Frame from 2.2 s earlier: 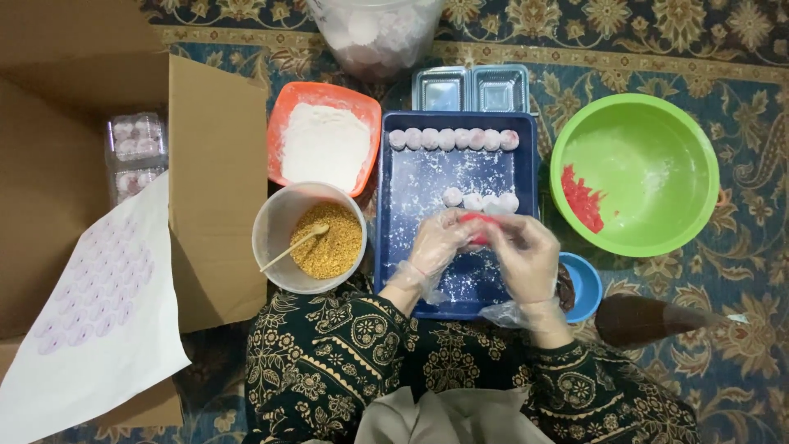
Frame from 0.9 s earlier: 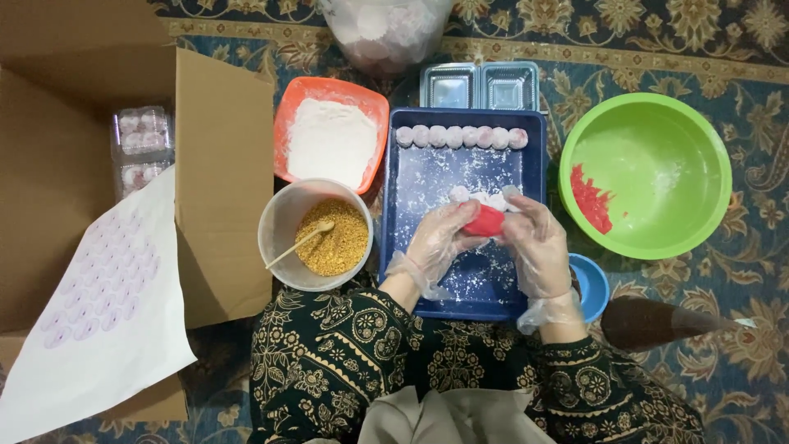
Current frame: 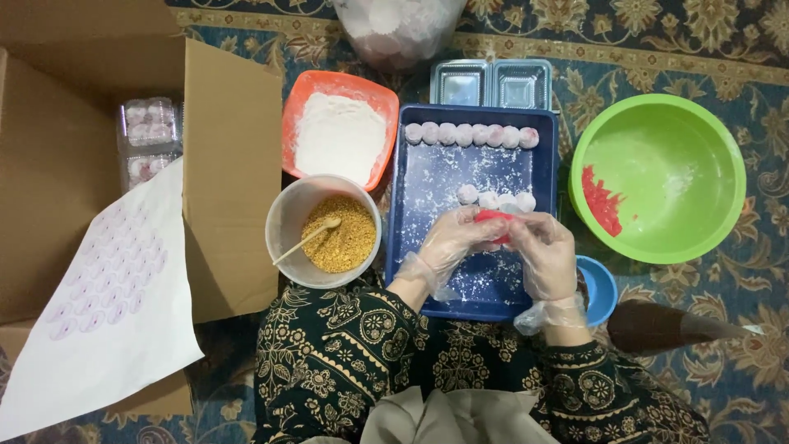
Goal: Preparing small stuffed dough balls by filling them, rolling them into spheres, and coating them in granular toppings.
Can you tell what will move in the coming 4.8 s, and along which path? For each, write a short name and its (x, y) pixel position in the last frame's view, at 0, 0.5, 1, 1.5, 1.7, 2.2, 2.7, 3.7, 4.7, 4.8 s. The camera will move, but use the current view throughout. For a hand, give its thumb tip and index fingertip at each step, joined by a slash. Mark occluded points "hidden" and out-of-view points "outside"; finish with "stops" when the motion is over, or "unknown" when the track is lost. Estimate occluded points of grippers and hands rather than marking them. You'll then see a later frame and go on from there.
red dough piece (first dumpling): (494, 224) (482, 196) (260, 178) (249, 200) (262, 200) (246, 209) (309, 249) (277, 229) (301, 243) (302, 241)
small wooden spoon: (308, 239) (308, 239) (308, 239) hidden hidden hidden (311, 255) hidden (267, 305) (267, 305)
left hand: (505, 222)/(502, 216) (484, 199)/(482, 187) (260, 196)/(253, 163) (256, 212)/(263, 187) (261, 211)/(267, 190) (245, 222)/(252, 194) (306, 270)/(312, 228) (279, 244)/(268, 210) (306, 257)/(307, 219) (310, 254)/(309, 215)
right hand: (510, 223)/(514, 217) (534, 208)/(530, 199) (325, 240)/(311, 230) (325, 223)/(330, 221) (331, 223)/(335, 231) (318, 262)/(305, 253) (353, 264)/(327, 252) (320, 258)/(322, 260) (281, 285)/(291, 220) (287, 264)/(299, 222)

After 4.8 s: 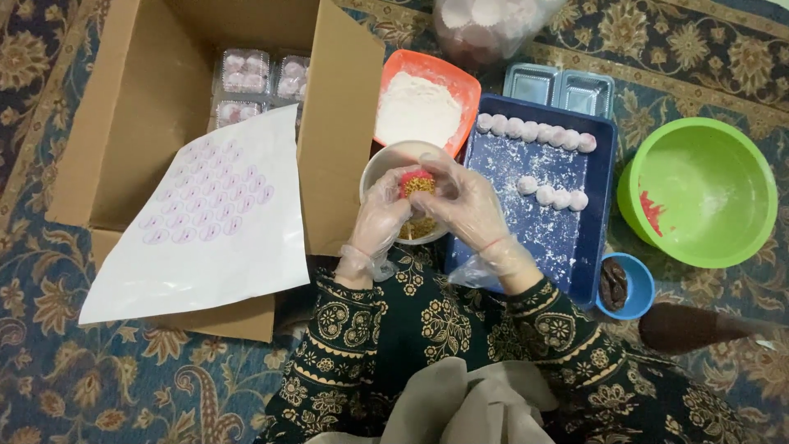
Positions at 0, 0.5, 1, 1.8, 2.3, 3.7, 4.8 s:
red dough piece (first dumpling): (417, 185) (424, 188) (421, 182) (423, 182) (421, 185) (456, 181) (440, 112)
left hand: (418, 200)/(420, 166) (427, 210)/(429, 158) (434, 190)/(434, 176) (415, 176)/(411, 178) (402, 166)/(396, 160) (453, 164)/(454, 165) (353, 99)/(362, 71)
right hand: (409, 201)/(422, 166) (416, 186)/(422, 170) (425, 186)/(418, 171) (417, 180)/(422, 167) (419, 174)/(419, 171) (463, 171)/(460, 162) (450, 93)/(453, 87)

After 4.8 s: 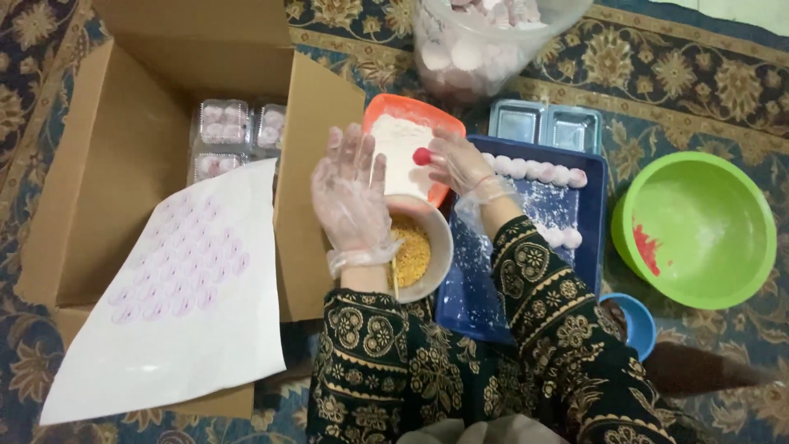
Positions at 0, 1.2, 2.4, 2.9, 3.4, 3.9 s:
red dough piece (first dumpling): (422, 157) hidden (405, 178) (463, 174) (528, 170) hidden
left hand: (325, 164)/(335, 132) (310, 162)/(321, 134) stops
right hand: (430, 140)/(435, 131) (432, 187)/(426, 192) (408, 181)/(397, 185) (395, 183)/(397, 184) (515, 181)/(530, 157) (491, 244)/(501, 227)

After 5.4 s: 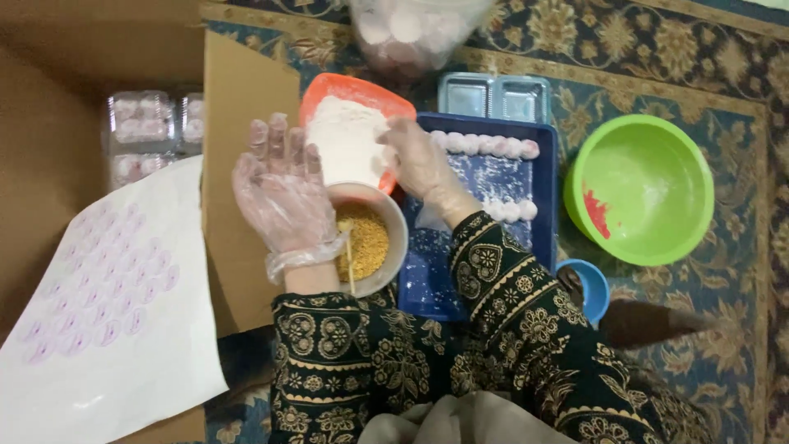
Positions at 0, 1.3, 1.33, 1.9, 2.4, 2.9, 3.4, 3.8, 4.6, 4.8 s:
red dough piece (second dumpling): hidden hidden hidden (627, 224) (718, 216) (645, 216) (767, 221) (654, 241) (552, 275) (545, 271)
green plastic bowl: (640, 190) (640, 190) (640, 190) (644, 197) (655, 198) (647, 204) (652, 214) stops
ragged lump of red dough: (597, 213) (610, 213) (610, 212) (607, 214) (623, 217) (610, 221) (599, 225) stops
left hand: (246, 157)/(260, 127) (624, 270)/(611, 240) (624, 270)/(611, 240) (626, 272)/(608, 245) (631, 273)/(609, 245) (639, 225)/(638, 216) (729, 218)/(691, 196) (670, 241)/(654, 232) (559, 278)/(543, 244) (537, 281)/(551, 246)
right hand: (383, 151)/(379, 125) (614, 237)/(616, 238) (615, 237)/(615, 239) (639, 228)/(627, 233) (748, 214)/(741, 218) (654, 210)/(643, 216) (775, 241)/(762, 221) (631, 251)/(670, 241) (558, 300)/(584, 269) (559, 288)/(580, 263)

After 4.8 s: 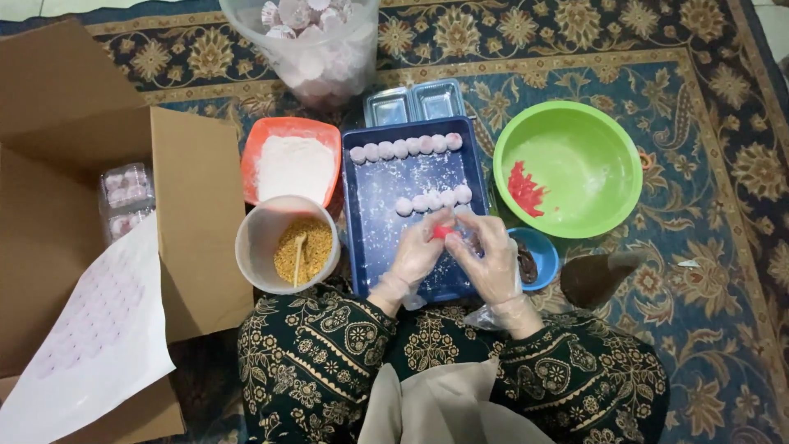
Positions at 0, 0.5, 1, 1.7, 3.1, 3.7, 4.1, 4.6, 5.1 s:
red dough piece (second dumpling): (443, 232) (456, 229) (439, 219) (439, 215) (427, 205) (421, 204) (467, 205) (498, 177) (498, 181)
ragged lump of red dough: (525, 190) (525, 190) (525, 190) (525, 190) (521, 175) (520, 200) (507, 179) (515, 196) (525, 185)
left hand: (445, 244)/(453, 212) (452, 231)/(452, 223) (444, 213)/(440, 212) (453, 227)/(445, 207) (417, 192)/(420, 198) (407, 190)/(412, 199) (458, 184)/(466, 190) (480, 158)/(492, 169) (476, 161)/(490, 176)
right hand: (446, 240)/(460, 215) (464, 210)/(471, 209) (440, 225)/(452, 203) (450, 217)/(453, 210) (518, 185)/(520, 184) (506, 176)/(513, 177) (502, 184)/(508, 180) (511, 194)/(514, 194) (533, 181)/(532, 153)

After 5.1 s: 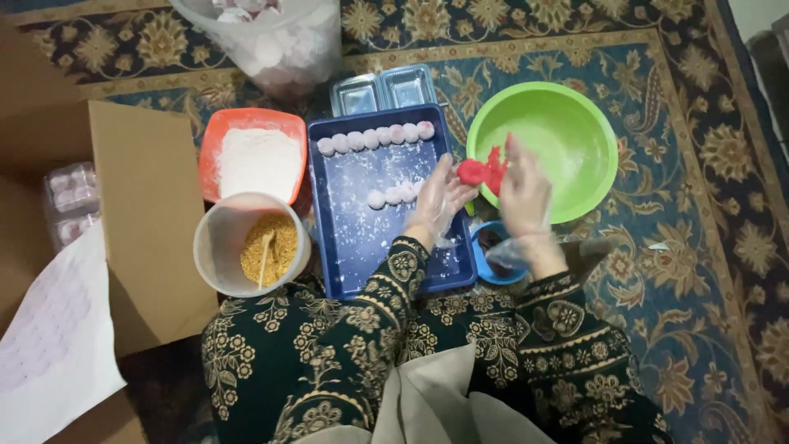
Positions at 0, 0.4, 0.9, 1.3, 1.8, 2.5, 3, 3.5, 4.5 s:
red dough piece (second dumpling): (471, 173) (424, 206) (403, 239) (417, 232) (409, 239) (412, 230) (395, 228) (167, 247) (161, 254)
left hand: (447, 152)/(463, 167) (420, 188)/(426, 191) (420, 249)/(421, 228) (413, 236)/(415, 225) (420, 238)/(416, 237) (417, 250)/(415, 228) (392, 239)/(400, 219) (166, 251)/(167, 242) (159, 260)/(158, 247)
right hand: (505, 172)/(503, 143) (475, 215)/(484, 185) (411, 239)/(416, 218) (427, 220)/(433, 214) (415, 232)/(420, 221) (413, 234)/(425, 218) (414, 209)/(409, 193) (233, 255)/(231, 248) (226, 275)/(228, 271)

